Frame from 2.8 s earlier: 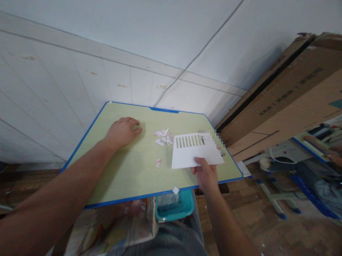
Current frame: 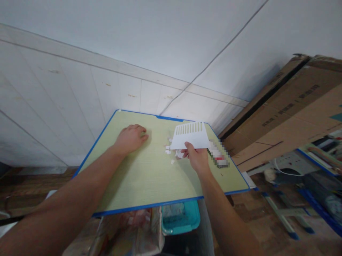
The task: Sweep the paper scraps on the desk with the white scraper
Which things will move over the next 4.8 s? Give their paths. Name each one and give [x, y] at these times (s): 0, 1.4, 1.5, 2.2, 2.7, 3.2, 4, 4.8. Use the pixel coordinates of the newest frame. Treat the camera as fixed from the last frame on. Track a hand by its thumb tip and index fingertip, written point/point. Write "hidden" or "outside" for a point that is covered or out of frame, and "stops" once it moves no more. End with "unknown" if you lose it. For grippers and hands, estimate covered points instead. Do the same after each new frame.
white slotted plastic scraper: [190, 136] [187, 160] [192, 162] [192, 165] [194, 159] [196, 153] [194, 168] [189, 165]
left hand: [145, 135]/[145, 133] [148, 134]/[147, 132] [150, 133]/[148, 130] [146, 132]/[143, 126] stops
right hand: [183, 142]/[183, 146] [182, 170]/[182, 180] [187, 171]/[189, 182] [190, 173]/[194, 183] unknown

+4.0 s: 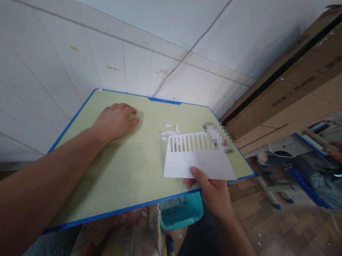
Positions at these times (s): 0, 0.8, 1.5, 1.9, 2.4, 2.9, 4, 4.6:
white slotted plastic scraper: [196, 156] [191, 154] [189, 163] [186, 168] [201, 146] [189, 134] [184, 151] [181, 156]
right hand: [191, 165]/[190, 179] [183, 163]/[182, 176] [181, 176]/[181, 194] [177, 178]/[179, 199] [190, 156]/[189, 164] [180, 142]/[178, 150] [177, 161]/[177, 176] [174, 168]/[176, 179]

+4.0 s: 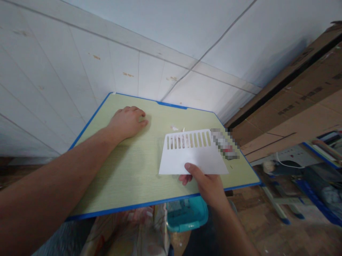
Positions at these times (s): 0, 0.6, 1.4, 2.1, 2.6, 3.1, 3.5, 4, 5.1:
white slotted plastic scraper: [191, 153] [189, 158] [189, 160] [188, 164] [196, 159] [210, 132] [191, 126] [191, 126] [193, 144]
right hand: [184, 163]/[184, 177] [182, 169]/[184, 180] [182, 172]/[184, 185] [180, 177]/[185, 191] [191, 167]/[196, 178] [206, 136]/[206, 138] [186, 131]/[184, 139] [184, 133]/[183, 139] [185, 154]/[185, 166]

